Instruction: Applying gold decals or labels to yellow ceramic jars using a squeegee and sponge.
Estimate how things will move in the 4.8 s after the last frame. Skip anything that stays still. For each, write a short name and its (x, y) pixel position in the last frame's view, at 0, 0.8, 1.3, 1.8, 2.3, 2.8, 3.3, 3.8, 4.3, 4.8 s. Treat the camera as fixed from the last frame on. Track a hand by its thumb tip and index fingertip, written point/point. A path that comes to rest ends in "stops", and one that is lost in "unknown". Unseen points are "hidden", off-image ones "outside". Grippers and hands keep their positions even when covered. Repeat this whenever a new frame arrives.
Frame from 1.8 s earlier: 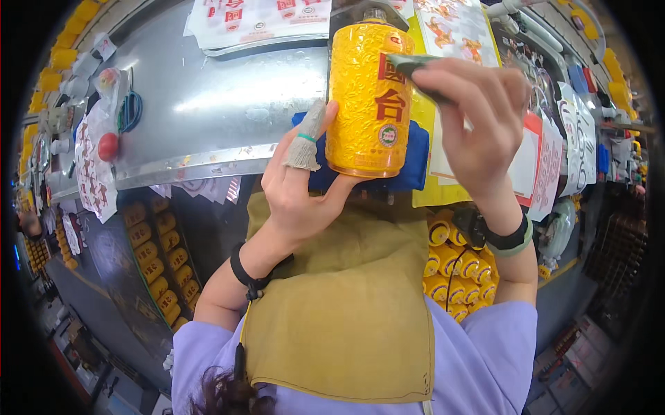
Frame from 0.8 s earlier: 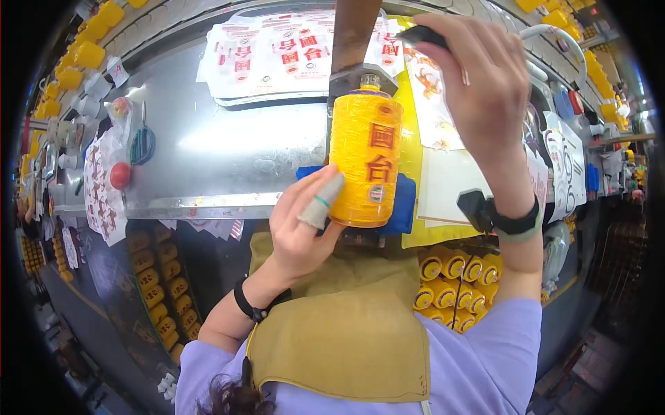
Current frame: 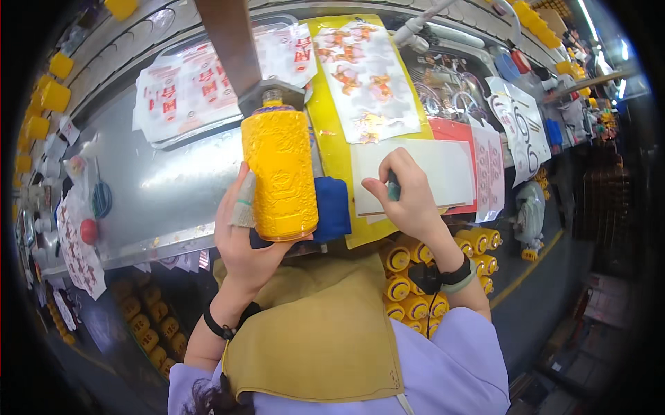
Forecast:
green and black squeegee: (394, 187) (379, 162) (363, 136) (336, 130) (341, 165) stops
horse decal: hidden hidden (306, 157) (291, 164) stops
left hand: (304, 231)/(253, 173) (305, 230)/(257, 173) (316, 241)/(254, 164) (275, 172)/(257, 130) (267, 166)/(258, 127) (263, 161)/(255, 127) unknown
right hand: (365, 182)/(386, 178) (398, 78)/(413, 90) (332, 146)/(326, 130) (307, 141)/(309, 121) (305, 153)/(320, 149) (307, 157)/(321, 150) (307, 157)/(320, 149) (311, 155)/(322, 150) (312, 158)/(324, 151) (310, 161)/(323, 152)

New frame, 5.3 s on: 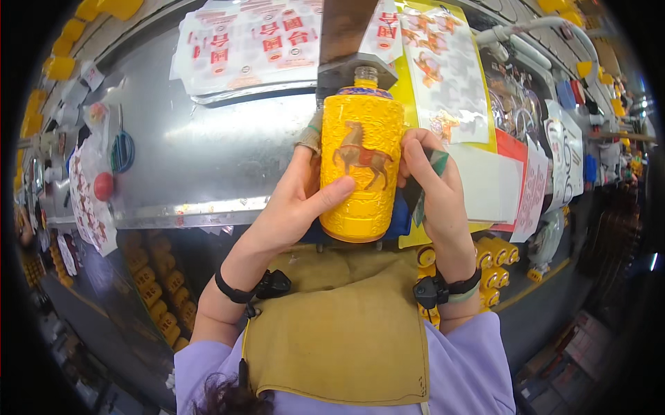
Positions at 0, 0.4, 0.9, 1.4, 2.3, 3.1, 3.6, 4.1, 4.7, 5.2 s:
yellow ceramic bottle: (361, 164) (358, 165) (357, 165) (357, 165) (363, 158) (359, 164) (359, 163) (358, 162) (364, 150) (358, 161)
green and black squeegee: (430, 171) (427, 164) (425, 161) (430, 162) (370, 215) (438, 164) (426, 162) (398, 144) (345, 200) (398, 150)
horse decal: (362, 157) (359, 156) (358, 155) (359, 155) (372, 155) (355, 155) (350, 154) (348, 151) (374, 148) (354, 148)
left hand: (356, 182)/(340, 120) (355, 180)/(334, 117) (354, 179)/(330, 117) (352, 179)/(333, 120) (369, 229)/(317, 142) (360, 238)/(345, 149) (368, 226)/(384, 157) (371, 220)/(325, 139) (369, 221)/(323, 148) (354, 220)/(319, 149)
right hand: (407, 144)/(401, 145) (392, 145)/(395, 147) (387, 146)/(394, 149) (411, 131)/(396, 147) (383, 245)/(363, 239) (446, 150)/(447, 137) (440, 149)/(439, 134) (412, 139)/(413, 97) (370, 219)/(349, 207) (405, 169)/(402, 162)

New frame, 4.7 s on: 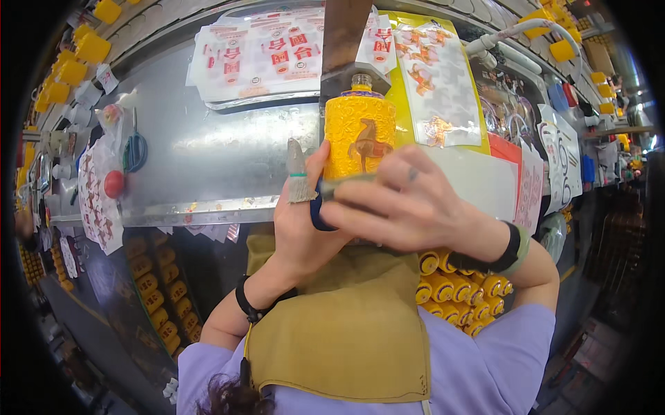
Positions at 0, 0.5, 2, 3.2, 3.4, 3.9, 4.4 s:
yellow ceramic bottle: (359, 148) (355, 160) (348, 161) (354, 159) stops
green and black squeegee: (343, 188) (388, 143) hidden (409, 197) (416, 199) stops
horse decal: (369, 146) (351, 148) (348, 153) (358, 146) stops
left hand: (367, 217)/(322, 146) (353, 216)/(320, 148) (348, 209)/(313, 147) (351, 190)/(321, 137) stops
right hand: (366, 206)/(346, 193) (397, 161)/(392, 152) (485, 86)/(491, 79) (373, 193)/(386, 186) stops

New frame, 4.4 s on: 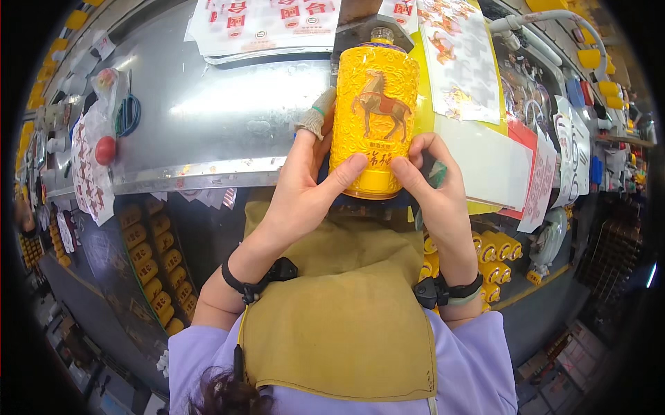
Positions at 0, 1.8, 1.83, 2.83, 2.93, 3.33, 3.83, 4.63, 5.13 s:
green and black squeegee: (436, 175) (436, 174) (436, 174) (436, 174) (436, 173) (431, 172) (385, 134) (430, 181) (409, 187)
left hand: (364, 157)/(336, 96) (362, 158)/(333, 99) (361, 157)/(333, 99) (363, 157)/(335, 99) (363, 157)/(335, 99) (367, 160)/(333, 101) (380, 164)/(326, 91) (370, 202)/(372, 151) (354, 184)/(362, 148)
right hand: (391, 161)/(407, 156) (390, 160)/(407, 155) (390, 160)/(407, 155) (389, 163)/(407, 156) (390, 162)/(406, 155) (395, 167)/(408, 151) (409, 138)/(387, 117) (438, 169)/(442, 154) (424, 168)/(426, 154)

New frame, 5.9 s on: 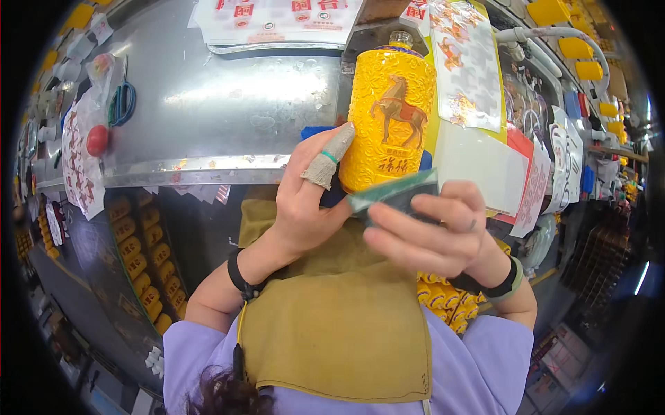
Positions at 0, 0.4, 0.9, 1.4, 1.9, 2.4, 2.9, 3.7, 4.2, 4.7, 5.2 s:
green and black squeegee: (397, 197) (372, 219) (411, 197) (439, 160) (445, 158) (421, 139) (477, 167) (444, 144) (418, 129) (428, 141) (455, 132)
horse decal: (398, 111) (393, 109) (394, 108) (395, 109) (395, 109) (397, 108) (390, 108) (387, 103) (380, 111) (375, 112) (390, 115)
calligraphy text decal: (392, 163) (386, 160) (387, 160) (390, 161) (388, 161) (390, 162) (384, 159) (376, 163) (371, 165) (367, 165) (382, 167)
left hand: (358, 186)/(348, 132) (363, 186)/(345, 131) (374, 203)/(341, 116) (386, 148)/(351, 88) (368, 141)/(343, 87) (393, 202)/(341, 93) (377, 200)/(388, 154) (383, 196)/(346, 107) (370, 190)/(338, 111) (374, 186)/(356, 99) (365, 183)/(369, 122)
right hand: (399, 229)/(380, 224) (401, 217)/(394, 212) (431, 199)/(429, 189) (400, 161)/(426, 133) (426, 157)/(436, 127) (440, 156)/(432, 124) (484, 177)/(499, 150) (376, 177)/(358, 152) (436, 151)/(439, 133) (435, 131)/(449, 111) (468, 124)/(476, 108)

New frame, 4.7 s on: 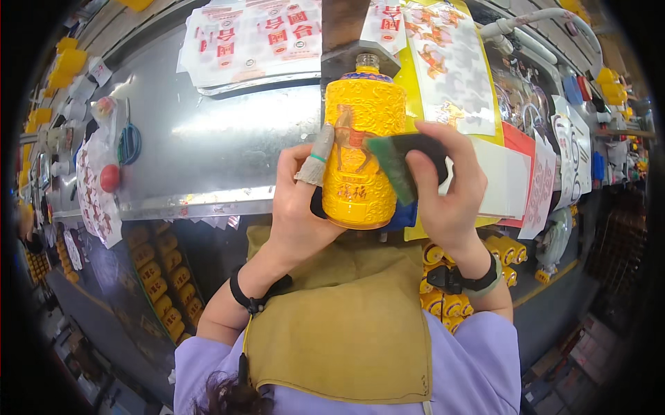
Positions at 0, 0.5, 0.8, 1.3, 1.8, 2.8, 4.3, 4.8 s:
green and black squeegee: (405, 163) (437, 148) (429, 151) (424, 153) (429, 146) (427, 129) (431, 136) (431, 148)
horse decal: (354, 138) (369, 140) (368, 142) (368, 141) (369, 141) (367, 138) stops
calligraphy text decal: (351, 191) (366, 191) (366, 194) (371, 195) (373, 195) (368, 193) (366, 193) hidden
left hand: (363, 209)/(331, 130) (354, 207)/(346, 151) (356, 210)/(353, 157) (353, 212)/(363, 169) (352, 212)/(364, 168) (364, 211)/(331, 156) (393, 236)/(360, 134) (397, 240)/(390, 145)
right hand: (412, 151)/(423, 129) (450, 137)/(456, 119) (442, 142)/(448, 124) (440, 145)/(444, 123) (446, 142)/(449, 119) (370, 127)/(401, 109) (391, 131)/(403, 110) (467, 110)/(409, 101)

